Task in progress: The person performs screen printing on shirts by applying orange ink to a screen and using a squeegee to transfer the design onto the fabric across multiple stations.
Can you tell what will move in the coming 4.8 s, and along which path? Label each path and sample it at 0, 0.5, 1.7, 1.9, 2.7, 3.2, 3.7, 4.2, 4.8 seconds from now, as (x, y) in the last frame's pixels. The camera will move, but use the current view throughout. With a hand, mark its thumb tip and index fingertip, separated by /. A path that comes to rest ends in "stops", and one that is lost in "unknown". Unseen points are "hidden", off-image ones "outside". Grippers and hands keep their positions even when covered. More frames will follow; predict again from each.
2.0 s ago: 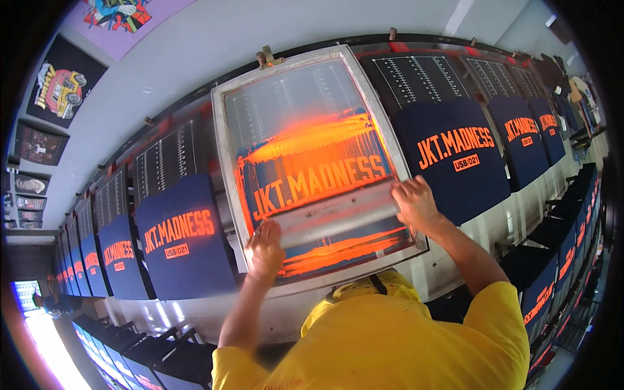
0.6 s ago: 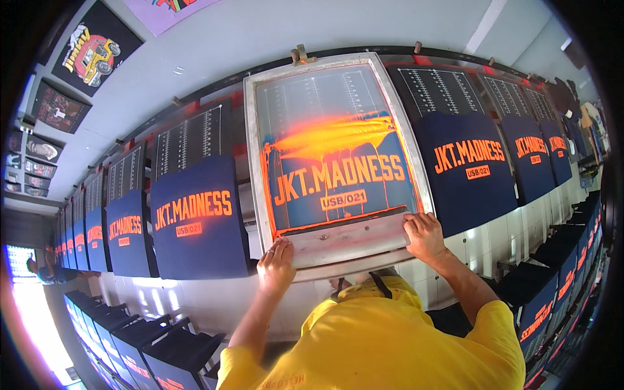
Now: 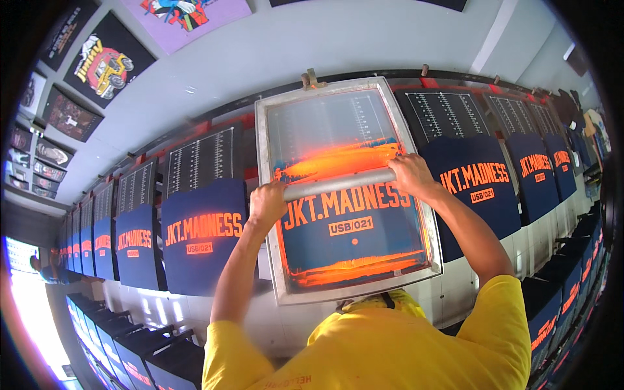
metal-framed printing screen: (343, 183) (343, 183) (341, 185) (339, 181) (335, 179) (337, 180) (398, 168) (451, 166) (448, 162)
aluminum-handled squeegee: (338, 183) (341, 167) (489, 244) stops
left hand: (278, 197)/(282, 189) (269, 194)/(275, 184) (284, 285)/(273, 270) (267, 273)/(264, 267) (261, 268)/(264, 271) (261, 265)/(266, 270) (335, 270)/(336, 275) (408, 250)/(405, 258) (408, 239)/(405, 248)
right hand: (397, 174)/(396, 170) (410, 167)/(409, 157) (438, 249)/(439, 238) (436, 236)/(435, 231) (430, 228)/(430, 225) (429, 224)/(429, 221) (484, 215)/(481, 209) (518, 206)/(516, 201) (515, 198)/(513, 194)

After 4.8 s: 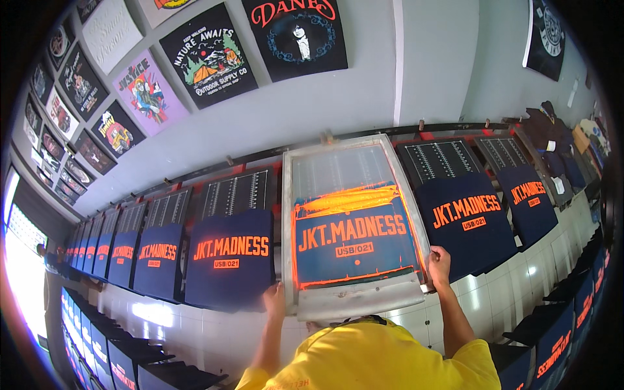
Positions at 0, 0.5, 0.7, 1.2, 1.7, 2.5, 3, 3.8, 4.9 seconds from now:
aluminum-handled squeegee: (360, 299) (360, 299) (360, 299) (360, 299) (360, 299) (353, 288) (356, 226) (349, 208) (361, 275)
left hand: (279, 282)/(281, 291) (280, 283)/(281, 292) (282, 284)/(280, 292) (283, 281)/(282, 287) (285, 281)/(284, 282) (355, 306)/(363, 310) (359, 306)/(366, 315) (361, 309)/(364, 318) (357, 308)/(360, 320)
right hand: (432, 252)/(431, 248) (429, 253)/(428, 249) (426, 253)/(425, 250) (428, 253)/(427, 249) (418, 257)/(417, 248) (378, 290)/(375, 278) (370, 231)/(371, 221) (359, 211)/(359, 203) (375, 274)/(374, 264)

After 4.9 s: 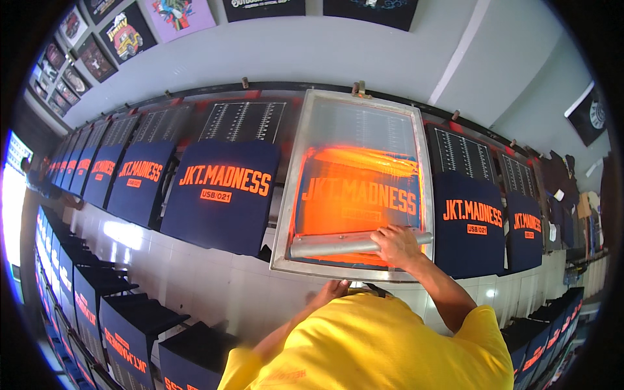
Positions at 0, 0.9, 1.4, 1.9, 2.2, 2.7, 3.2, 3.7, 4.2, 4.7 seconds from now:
aluminum-handled squeegee: (361, 244) (372, 197) (359, 265) (360, 270) (360, 268) (360, 268) (360, 268) (361, 261) (361, 253) (361, 254)
left hand: (348, 278)/(346, 290) (343, 283)/(341, 293) (345, 281)/(339, 293) (340, 288)/(343, 290) (293, 263)/(298, 264) (268, 236)/(266, 238) (274, 238)/(268, 233) (299, 265)/(312, 251) (301, 249)/(311, 240) (302, 253)/(312, 243)
right hand: (377, 248)/(379, 237) (388, 203)/(389, 196) (374, 280)/(377, 265) (371, 281)/(383, 262) (428, 250)/(431, 244) (427, 248)/(426, 244) (423, 252)/(429, 245) (412, 279)/(410, 262) (414, 269)/(416, 260) (415, 269)/(416, 258)

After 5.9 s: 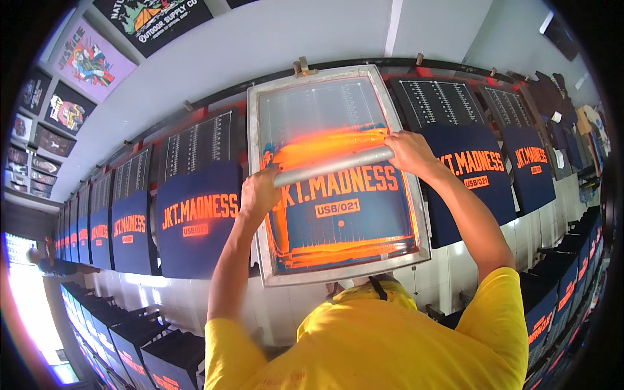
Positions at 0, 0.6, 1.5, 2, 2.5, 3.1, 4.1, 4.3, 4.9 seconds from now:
metal-framed printing screen: (333, 171) (333, 171) (333, 171) (333, 171) (333, 171) (336, 166) (327, 167) (329, 167) (377, 157)
aluminum-handled squeegee: (333, 166) (341, 251) (324, 146) (339, 229) (342, 262) (508, 236) stops
left hand: (272, 186)/(277, 174) (279, 266)/(285, 253) (261, 164)/(266, 157) (273, 246)/(280, 232) (286, 280)/(292, 266) (259, 257)/(256, 249) (247, 249)/(249, 251) (246, 242)/(248, 242) (281, 249)/(273, 246)
right hand: (395, 153)/(393, 148) (402, 245)/(398, 240) (386, 139)/(385, 136) (405, 225)/(404, 220) (389, 272)/(395, 251) (426, 225)/(427, 217) (416, 216)/(416, 212) (417, 215)/(417, 211) (459, 206)/(454, 199)

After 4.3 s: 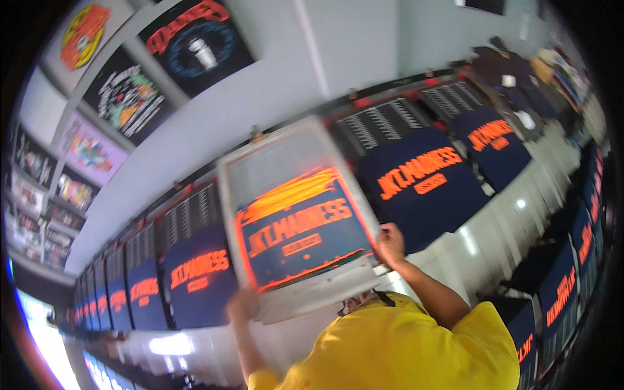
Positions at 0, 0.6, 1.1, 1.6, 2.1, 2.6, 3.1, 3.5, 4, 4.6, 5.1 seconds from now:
metal-framed printing screen: (295, 214) (328, 195) (397, 173) (409, 168) (407, 163) (407, 163) (407, 165) (407, 166) (416, 165) (415, 163) (415, 160)
aluminum-handled squeegee: (316, 292) (316, 292) (316, 292) (316, 292) (316, 292) (316, 292) (316, 292) (316, 292) (429, 230) (428, 223) (401, 160)
left hand: (243, 291)/(245, 292) (267, 289)/(261, 289) (349, 267)/(354, 270) (362, 252)/(364, 257) (363, 244)/(365, 248) (365, 246)/(362, 250) (365, 247)/(361, 252) (366, 241)/(363, 250) (419, 262)/(425, 266) (444, 239)/(448, 243) (447, 240)/(450, 255)
right hand: (383, 233)/(381, 230) (416, 212)/(411, 207) (472, 191)/(470, 185) (481, 186)/(478, 181) (478, 179)/(475, 176) (479, 179)/(475, 176) (475, 180)/(473, 178) (476, 174)/(473, 169) (472, 224)/(464, 211) (458, 220)/(455, 208) (423, 158)/(420, 149)

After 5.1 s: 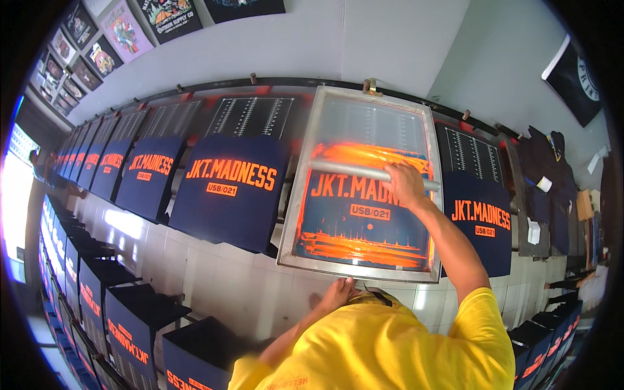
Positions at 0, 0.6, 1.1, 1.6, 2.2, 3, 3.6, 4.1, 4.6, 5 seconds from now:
aluminum-handled squeegee: (375, 175) (369, 184) (380, 231) (382, 172) (369, 259) (369, 263) (369, 263) (369, 263) (368, 250) (371, 246)
left hand: (352, 276)/(350, 292) (353, 277)/(352, 292) (351, 278)/(348, 292) (347, 280)/(343, 294) (348, 278)/(339, 292) (303, 265)/(305, 266) (275, 235)/(274, 240) (278, 235)/(274, 233) (313, 251)/(322, 240) (315, 239)/(321, 234)
right hand: (386, 184)/(388, 174) (380, 193)/(383, 184) (392, 237)/(397, 228) (395, 179)/(396, 172) (384, 270)/(387, 260) (435, 249)/(440, 242) (437, 248)/(435, 246) (435, 249)/(438, 245) (422, 269)/(421, 250) (422, 264)/(425, 255)

